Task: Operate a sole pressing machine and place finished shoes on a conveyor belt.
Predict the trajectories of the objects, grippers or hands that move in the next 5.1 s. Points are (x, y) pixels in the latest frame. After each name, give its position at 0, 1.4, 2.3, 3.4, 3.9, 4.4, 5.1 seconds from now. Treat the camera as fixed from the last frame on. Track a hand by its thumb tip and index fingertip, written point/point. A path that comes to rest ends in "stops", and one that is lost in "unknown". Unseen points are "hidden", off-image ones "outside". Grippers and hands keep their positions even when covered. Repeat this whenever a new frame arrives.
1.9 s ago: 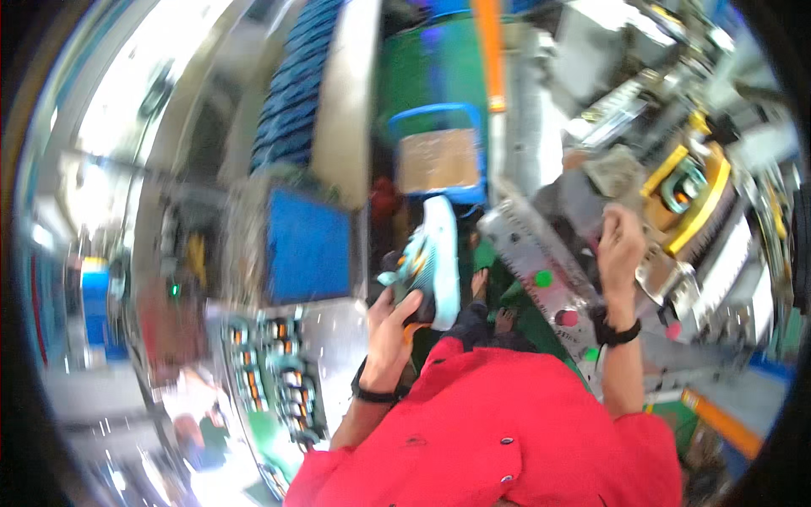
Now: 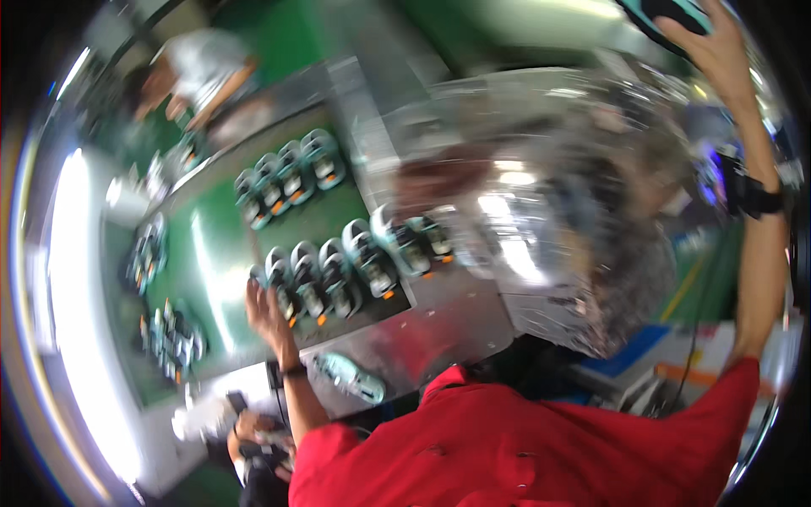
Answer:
black and turquoise sneaker: hidden outside (645, 479) (433, 337) (416, 342) (330, 160) (310, 152)
black and turquoise sneaker: hidden outside (625, 485) (638, 495) hidden hidden hidden
black and turquoise sneaker: hidden hidden hidden hidden (705, 41) outside outside
left hand: (275, 287)/(255, 281) outside/(618, 500) (634, 469)/(638, 453) (422, 335)/(395, 317) (416, 340)/(396, 325) (346, 166)/(323, 163) (464, 307)/(465, 285)

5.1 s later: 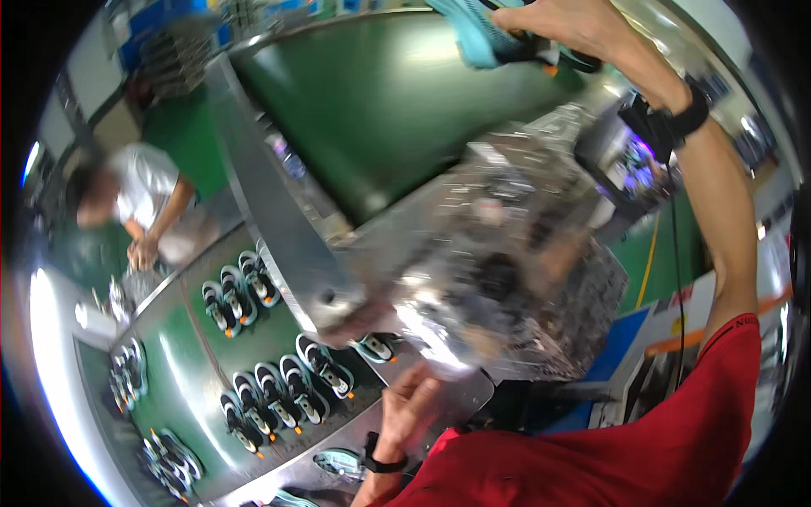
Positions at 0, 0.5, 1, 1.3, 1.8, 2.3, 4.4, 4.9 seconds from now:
black and turquoise sneaker: hidden hidden hidden (674, 462) (670, 470) (664, 416) (452, 445) (329, 360)
black and turquoise sneaker: (507, 32) (717, 325) (669, 495) outside (669, 494) (662, 458) hidden hidden
left hand: (431, 382)/(427, 361) (702, 358)/(700, 323) (680, 470)/(675, 463) (668, 469)/(670, 454) (670, 464)/(666, 463) (660, 425)/(653, 414) (452, 461)/(445, 454) (347, 373)/(318, 367)
right hand: (504, 19)/outside (728, 366)/(740, 329) (669, 500)/(671, 500) outside (679, 492)/(677, 497) (670, 455)/(675, 460) unknown

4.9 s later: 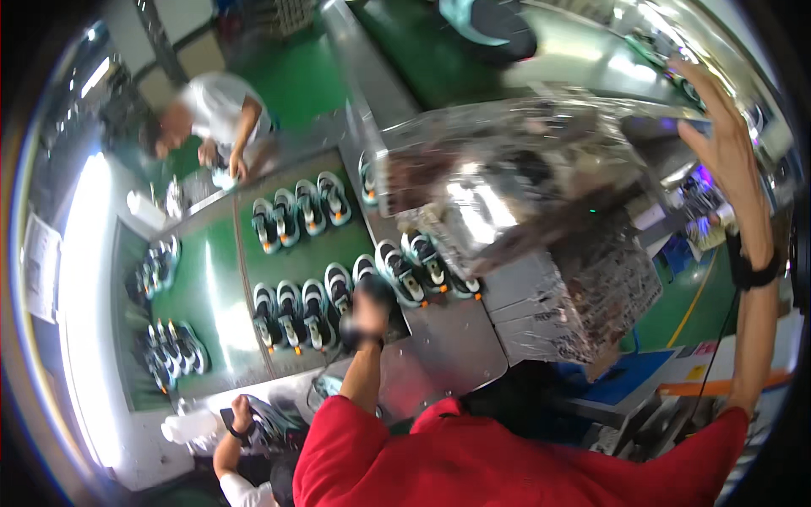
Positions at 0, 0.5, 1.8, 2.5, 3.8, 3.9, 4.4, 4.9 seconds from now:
black and turquoise sneaker: hidden hidden outside outside (503, 417) (478, 393) (373, 211) (351, 182)
left hand: (381, 298)/(357, 285) (388, 293)/(361, 280) outside outside (479, 416)/(477, 412) (455, 394)/(451, 389) (368, 211)/(367, 215) (379, 221)/(358, 212)

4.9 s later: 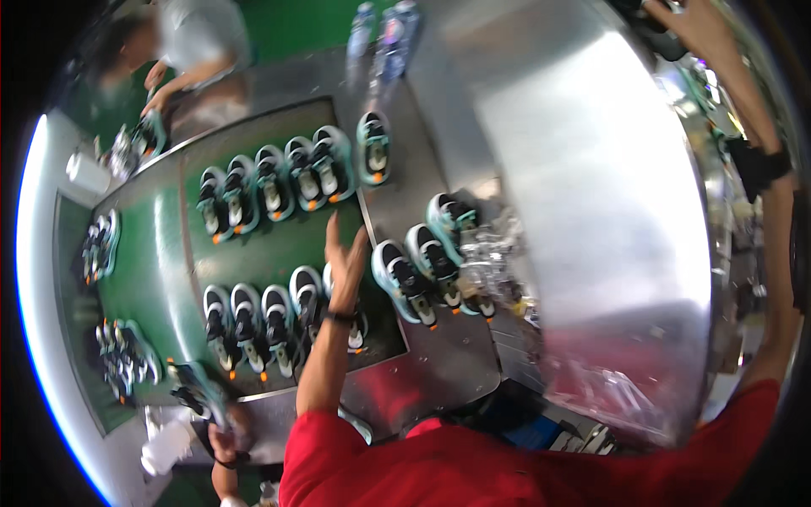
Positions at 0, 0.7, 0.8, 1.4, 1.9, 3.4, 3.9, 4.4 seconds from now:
black and turquoise sneaker: outside outside outside outside outside (580, 483) (435, 416) (340, 177)
black and turquoise sneaker: (659, 28) (731, 427) (715, 441) outside outside (598, 506) stops
left hand: (364, 229)/(335, 212) (693, 421)/(695, 416) (691, 427)/(691, 427) outside outside/(587, 497) (556, 480)/(552, 475) (410, 405)/(403, 402) (328, 182)/(312, 174)

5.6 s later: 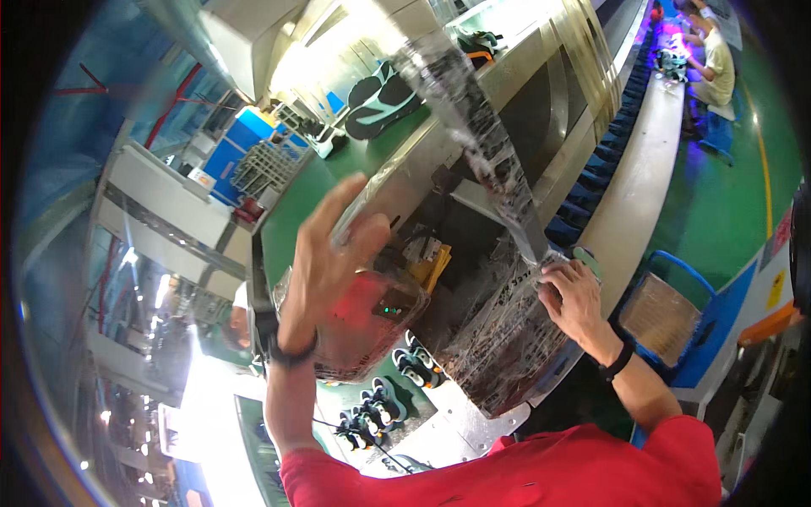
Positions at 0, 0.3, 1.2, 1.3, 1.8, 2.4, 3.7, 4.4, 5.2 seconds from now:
black and turquoise sneaker: hidden hidden hidden hidden hidden hidden hidden (708, 474) (521, 467)
black and turquoise sneaker: (380, 104) (396, 87) (302, 192) (334, 242) (506, 316) (496, 318) hidden hidden hidden
left hand: (385, 227)/(357, 180) (393, 114)/(368, 88) (208, 226)/(208, 206) (221, 274)/(222, 250) (446, 299)/(451, 289) (459, 307)/(443, 282) unknown
right hand: (546, 291)/(551, 281) (540, 295)/(544, 288) (531, 293)/(535, 275) (533, 290)/(537, 271) (563, 267)/(549, 258) (503, 323)/(505, 281) unknown

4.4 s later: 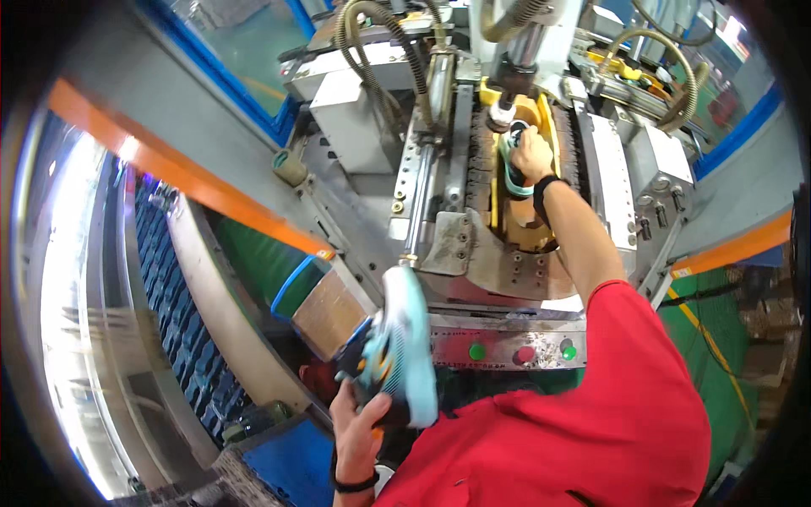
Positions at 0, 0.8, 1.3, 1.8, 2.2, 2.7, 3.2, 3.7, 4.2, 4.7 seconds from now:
black and turquoise sneaker: (395, 352) outside outside outside outside stops
black and turquoise sneaker: (517, 160) (532, 154) (532, 154) (532, 154) (532, 154) (532, 154) (532, 154) (532, 154) (512, 164) (401, 354)
black and turquoise sneaker: (134, 469) (134, 469) (134, 469) (126, 464) (129, 472) outside (314, 451) (636, 247) (650, 183) (518, 162)
left hand: (386, 394)/(374, 363) (413, 499)/(415, 494) outside outside outside outside (329, 495)/(307, 461) (569, 210)/(548, 200) (522, 168)/(510, 168) (395, 402)/(383, 371)
right hand: (522, 143)/(535, 129) (445, 310)/(440, 306) (180, 485)/(173, 485) (123, 467)/(111, 443) (130, 472)/(119, 452) unknown

